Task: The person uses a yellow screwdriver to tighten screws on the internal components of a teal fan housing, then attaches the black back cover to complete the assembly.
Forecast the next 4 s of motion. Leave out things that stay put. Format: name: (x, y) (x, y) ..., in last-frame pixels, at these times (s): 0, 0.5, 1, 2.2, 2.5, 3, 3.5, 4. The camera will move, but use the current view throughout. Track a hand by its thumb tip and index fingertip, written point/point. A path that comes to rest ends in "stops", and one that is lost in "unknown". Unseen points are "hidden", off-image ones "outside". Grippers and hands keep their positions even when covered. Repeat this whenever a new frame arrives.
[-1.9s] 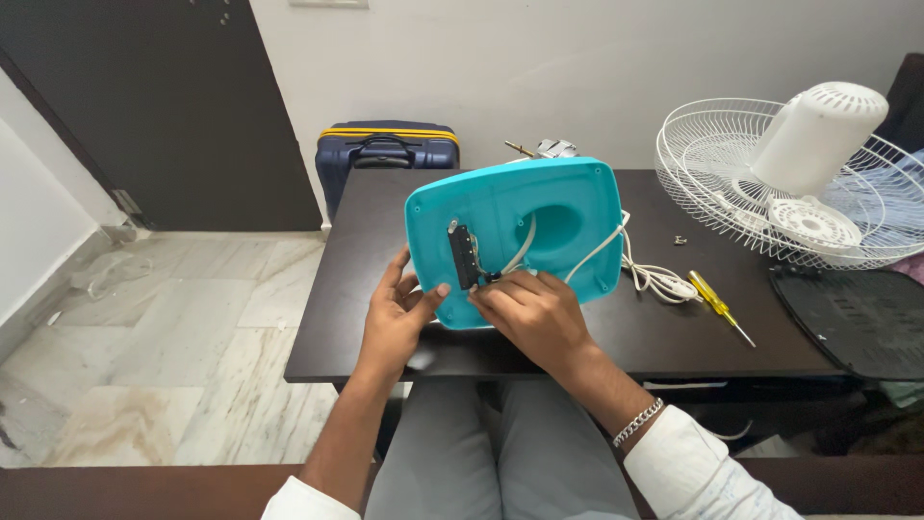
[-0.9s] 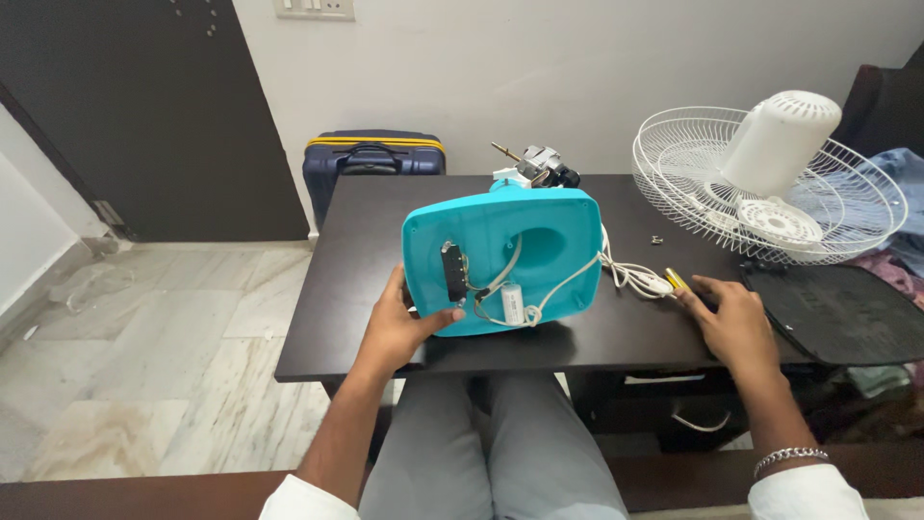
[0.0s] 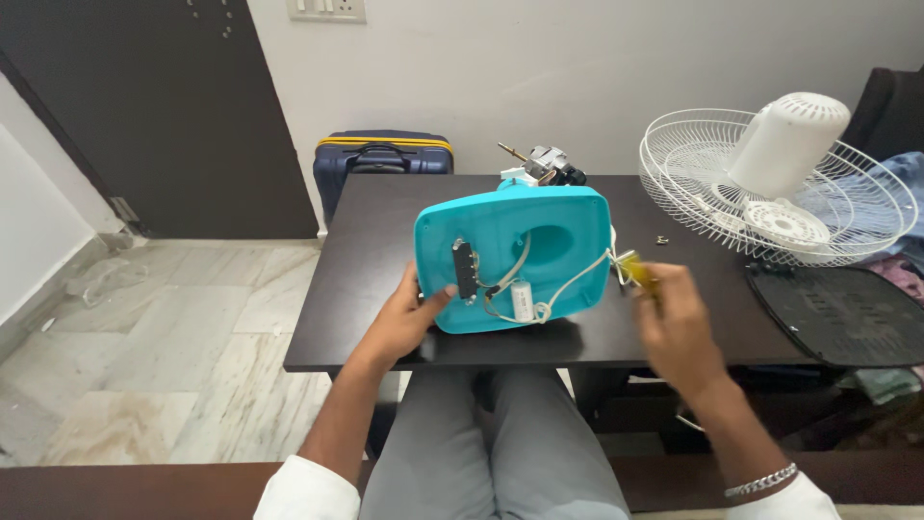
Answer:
teal fan base housing: (513, 257) (514, 248) (503, 238) (521, 251) stops
yellow screwdriver: (645, 283) (496, 351) (509, 329) (510, 308) (570, 247) (604, 276) (549, 336) (501, 338)
left hand: (456, 287)/(445, 253) (442, 282)/(422, 250) (435, 277)/(419, 249) (446, 283)/(431, 253) (445, 281)/(430, 253) (447, 279)/(433, 251) (446, 281)/(427, 253) (448, 290)/(436, 261)
right hand: (641, 291)/(645, 269) (526, 358)/(505, 344) (537, 320)/(540, 313) (549, 289)/(555, 290) (608, 274)/(592, 264) (597, 298)/(584, 289) (516, 321)/(507, 307) (482, 334)/(497, 326)

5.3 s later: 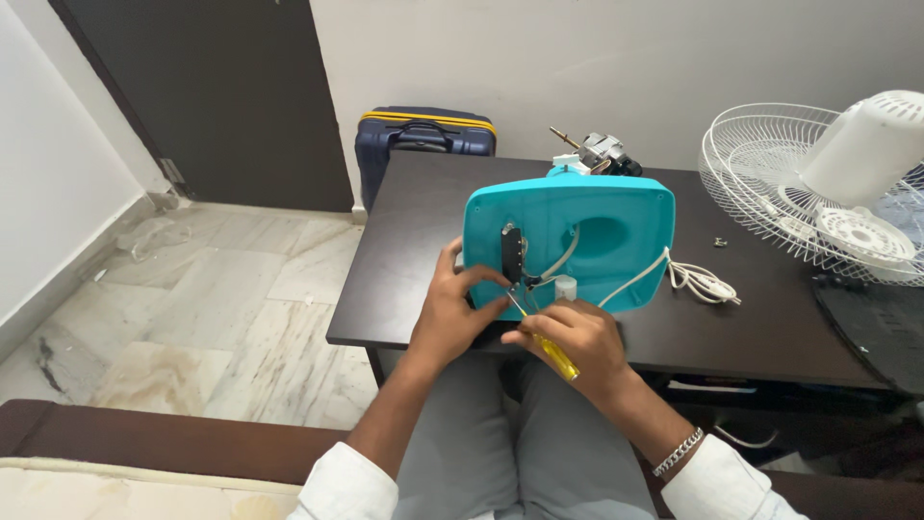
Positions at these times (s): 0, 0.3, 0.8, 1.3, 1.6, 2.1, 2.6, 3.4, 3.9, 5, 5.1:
teal fan base housing: (567, 246) (566, 246) (570, 246) (568, 247) (570, 247) (567, 246) (569, 249) (561, 230) stops
yellow screwdriver: (543, 338) (540, 341) (535, 343) (534, 344) (530, 345) (520, 335) (514, 333) (509, 314) (505, 312) (511, 311) (514, 310)
left hand: (509, 302)/(506, 280) (511, 301)/(502, 278) (512, 303)/(506, 281) (512, 304)/(505, 283) (513, 309)/(513, 291) (510, 301)/(509, 292) (500, 295)/(484, 264) (471, 267)/(453, 235) (466, 267)/(474, 245) stops
right hand: (512, 335)/(528, 326) (520, 336)/(531, 328) (518, 333)/(533, 329) (520, 333)/(535, 329) (511, 330)/(530, 328) (503, 356)/(489, 331) (514, 360)/(484, 364) (511, 351)/(486, 344) (503, 344)/(482, 337) (509, 336)/(492, 328) (503, 337)/(490, 327)

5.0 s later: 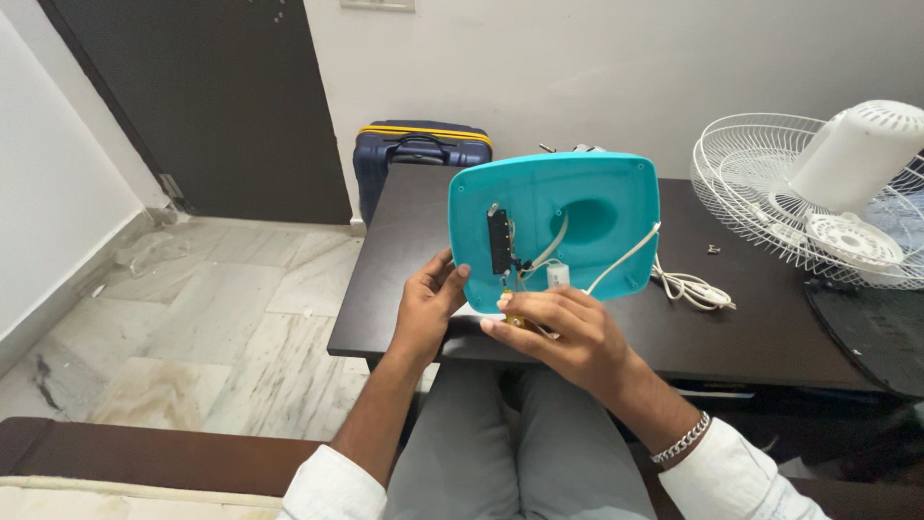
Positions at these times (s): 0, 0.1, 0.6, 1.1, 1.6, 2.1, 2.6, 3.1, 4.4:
right hand: (506, 330)/(489, 321) (501, 331)/(488, 319) (504, 338)/(484, 337) (500, 339)/(479, 330) (494, 338)/(473, 325) (490, 331)/(464, 328) (504, 326)/(485, 323) (515, 317)/(499, 303) (503, 307)/(483, 293)

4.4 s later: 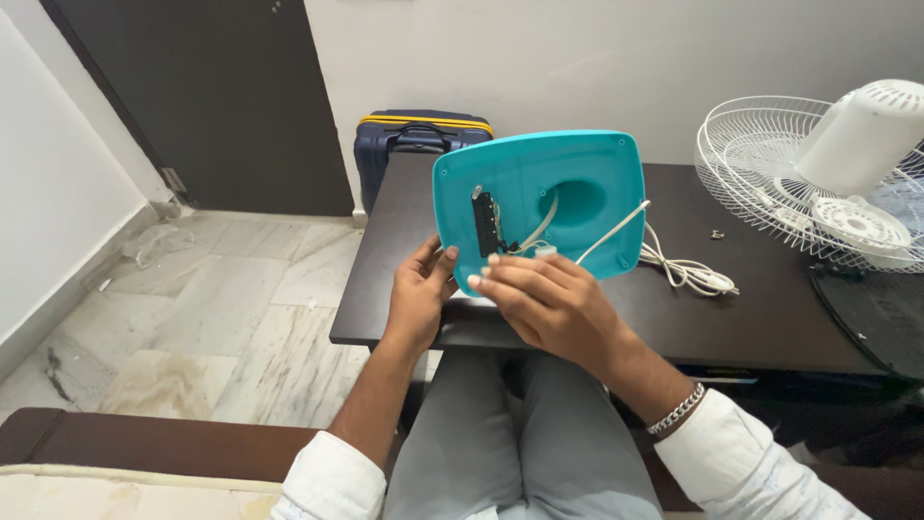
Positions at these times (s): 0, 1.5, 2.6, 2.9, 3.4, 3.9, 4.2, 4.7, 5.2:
teal fan base housing: (539, 211) (535, 212) (516, 216) (516, 219) (518, 214) (532, 204) stops
yellow screwdriver: hidden (508, 286) (620, 276) (690, 288) (768, 229) (742, 261) stops
white cylindrical capacitor: (546, 253) (543, 259) (531, 269) (529, 272) (531, 268) (547, 258) (554, 256) (554, 256) (544, 263)
left hand: (452, 248)/(458, 230) (450, 247)/(453, 229) (463, 253)/(440, 230) (466, 250)/(435, 226) (471, 238)/(450, 214) (487, 232)/(465, 212) (498, 247)/(490, 224) (553, 274)/(550, 250) (531, 211)/(540, 194)
right hand: (496, 295)/(475, 281) (485, 309)/(493, 300) (587, 299)/(600, 288) (651, 292)/(659, 294) (743, 247)/(764, 211) (729, 263)/(747, 241) (695, 245)/(710, 230) (566, 290)/(580, 262) (564, 274)/(562, 259)

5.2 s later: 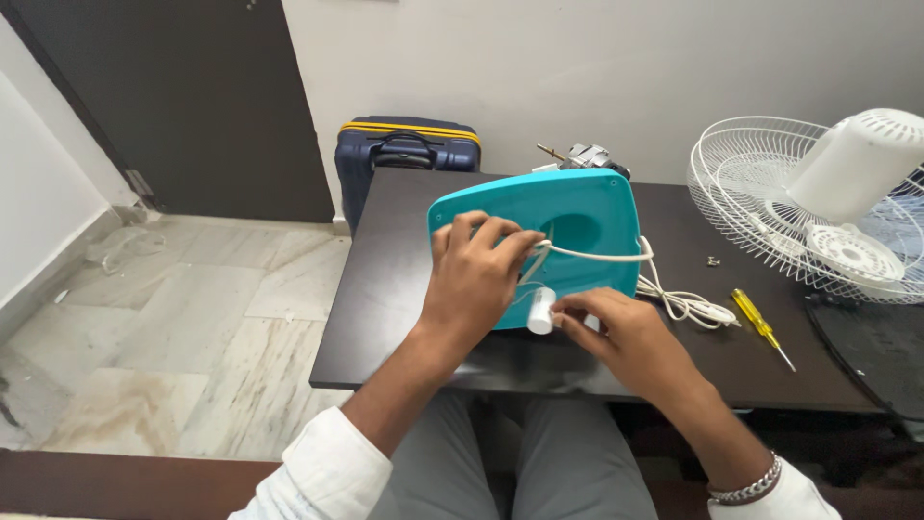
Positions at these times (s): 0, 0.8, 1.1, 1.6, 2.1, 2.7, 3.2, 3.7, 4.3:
white cylindrical capacitor: (541, 311) (539, 262) (537, 259) (536, 251) (541, 260) (553, 255) (555, 254) (554, 255) (547, 253)
left hand: (528, 256)/(538, 238) (523, 246)/(532, 237) (543, 276)/(532, 234) stops
right hand: (563, 324)/(561, 307) (544, 252)/(555, 241) (543, 247)/(553, 236) (550, 259)/(559, 244) (548, 280)/(567, 262) (562, 271)/(581, 267) (564, 273)/(585, 276) (563, 275)/(573, 255) (561, 274)/(565, 254)

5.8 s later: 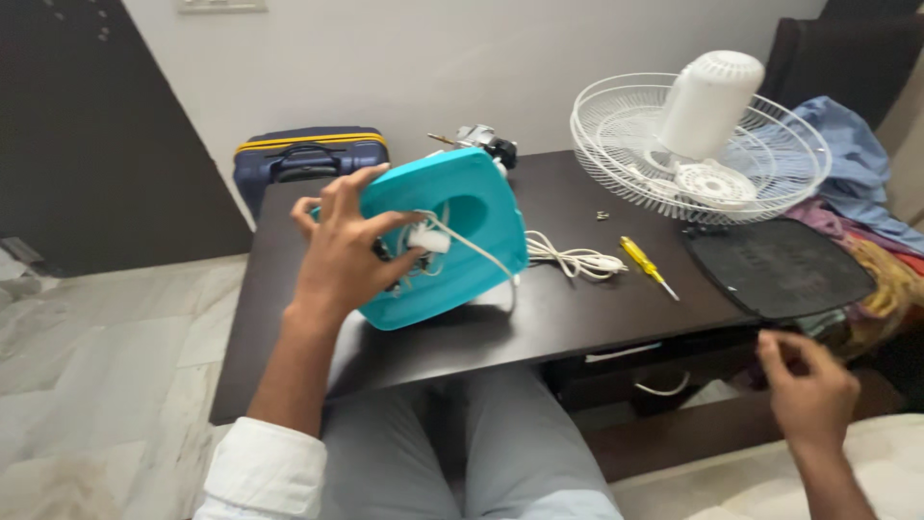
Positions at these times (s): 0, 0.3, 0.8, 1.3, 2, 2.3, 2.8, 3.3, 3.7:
right hand: (763, 340)/(771, 340) (766, 288)/(754, 263) (738, 296)/(714, 282) (714, 291)/(711, 276) (715, 279)/(712, 268) (668, 248)/(668, 234) (463, 259)/(459, 241) (439, 249)/(436, 235) (437, 249)/(435, 235)

